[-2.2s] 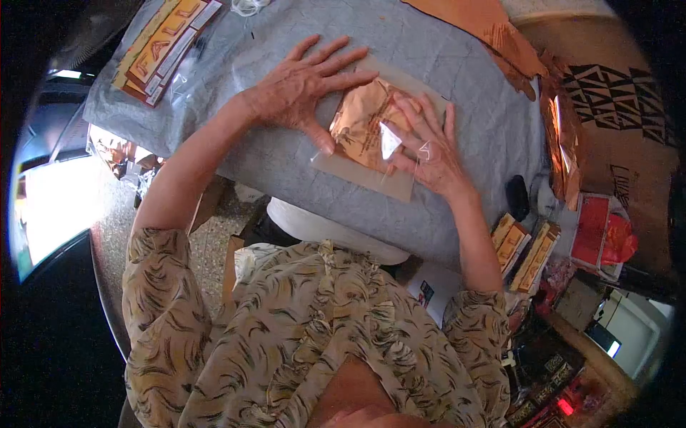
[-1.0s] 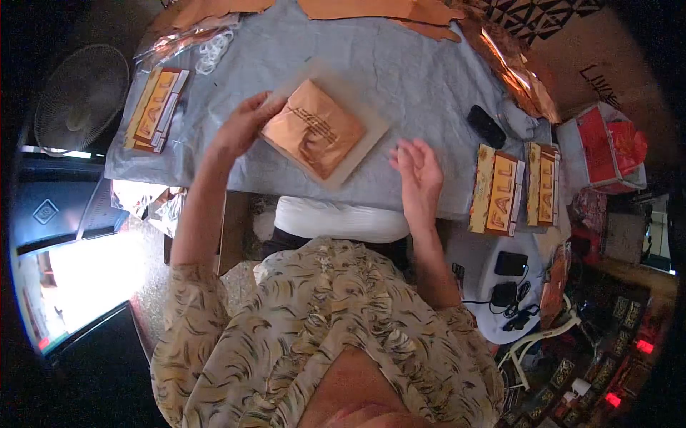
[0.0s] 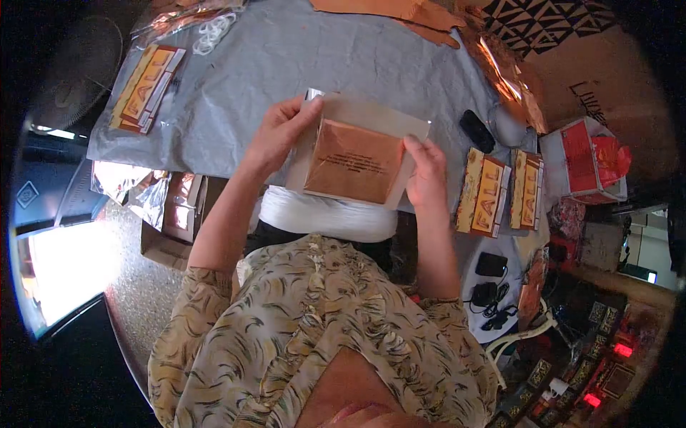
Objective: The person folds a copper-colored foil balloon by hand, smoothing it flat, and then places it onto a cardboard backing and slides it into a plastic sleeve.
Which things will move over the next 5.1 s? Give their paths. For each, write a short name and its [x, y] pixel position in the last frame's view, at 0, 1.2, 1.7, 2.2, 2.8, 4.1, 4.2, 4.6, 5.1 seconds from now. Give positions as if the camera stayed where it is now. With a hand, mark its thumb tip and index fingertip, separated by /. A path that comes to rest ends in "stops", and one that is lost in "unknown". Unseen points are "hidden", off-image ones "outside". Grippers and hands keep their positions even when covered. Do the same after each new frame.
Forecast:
clear plastic sleeve with folded copper foil balloon: [356, 157] [359, 165] [356, 174] [364, 179] [341, 129] stops
left hand: [317, 101]/[330, 113] [344, 96]/[359, 101] [364, 124]/[375, 119] [379, 127]/[388, 130] [318, 69]/[324, 65] [393, 218]/[410, 206] [397, 220]/[413, 209] [373, 209]/[385, 199] [291, 156]/[310, 132]
right hand: [412, 139]/[404, 135] [424, 105]/[429, 99] [381, 121]/[384, 108] [432, 116]/[438, 115] [429, 252]/[429, 253] [397, 260]/[399, 256] [395, 256]/[396, 252] [388, 252]/[389, 246] [405, 253]/[408, 253]

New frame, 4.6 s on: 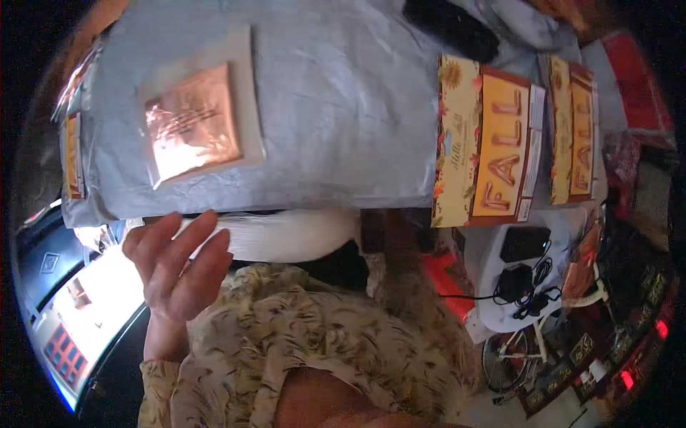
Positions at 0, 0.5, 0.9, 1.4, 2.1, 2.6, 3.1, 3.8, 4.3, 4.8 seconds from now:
clear plastic sleeve with folded copper foil balloon: [197, 118] [197, 118] [179, 123] [190, 123] [169, 131] [169, 131] [169, 131] [169, 131] [169, 131] [197, 118]
thin clear adhesive backing strip: hidden hidden hidden hidden hidden [213, 196] [264, 240] hidden hidden hidden
left hand: [221, 247]/[220, 235] [132, 201]/[120, 175] [156, 156]/[140, 109] [149, 121]/[149, 92] [133, 86]/[117, 58] [206, 177]/[207, 162] [243, 248]/[249, 240] [142, 128]/[143, 101] [155, 132]/[156, 95] [146, 89]/[146, 66]
right hand: [391, 220]/[393, 210] [366, 256]/[375, 252] [187, 148]/[160, 97] [227, 76]/[211, 47] [205, 66]/[202, 28] [335, 164]/[340, 115] [273, 232]/[270, 212] [417, 191]/[415, 183] [229, 225]/[225, 204] [229, 57]/[219, 24]

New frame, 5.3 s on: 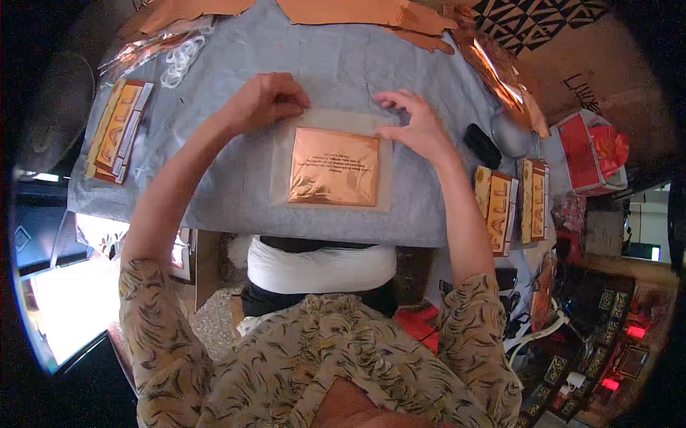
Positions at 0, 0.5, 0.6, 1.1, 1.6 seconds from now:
left hand: [296, 114]/[301, 103] [292, 124]/[300, 114] [291, 130]/[299, 117] [287, 142]/[295, 122] [287, 141]/[294, 121]
right hand: [381, 133]/[378, 99] [387, 127]/[385, 121] [387, 128]/[385, 122] [375, 140]/[374, 120] [323, 155]/[343, 115]

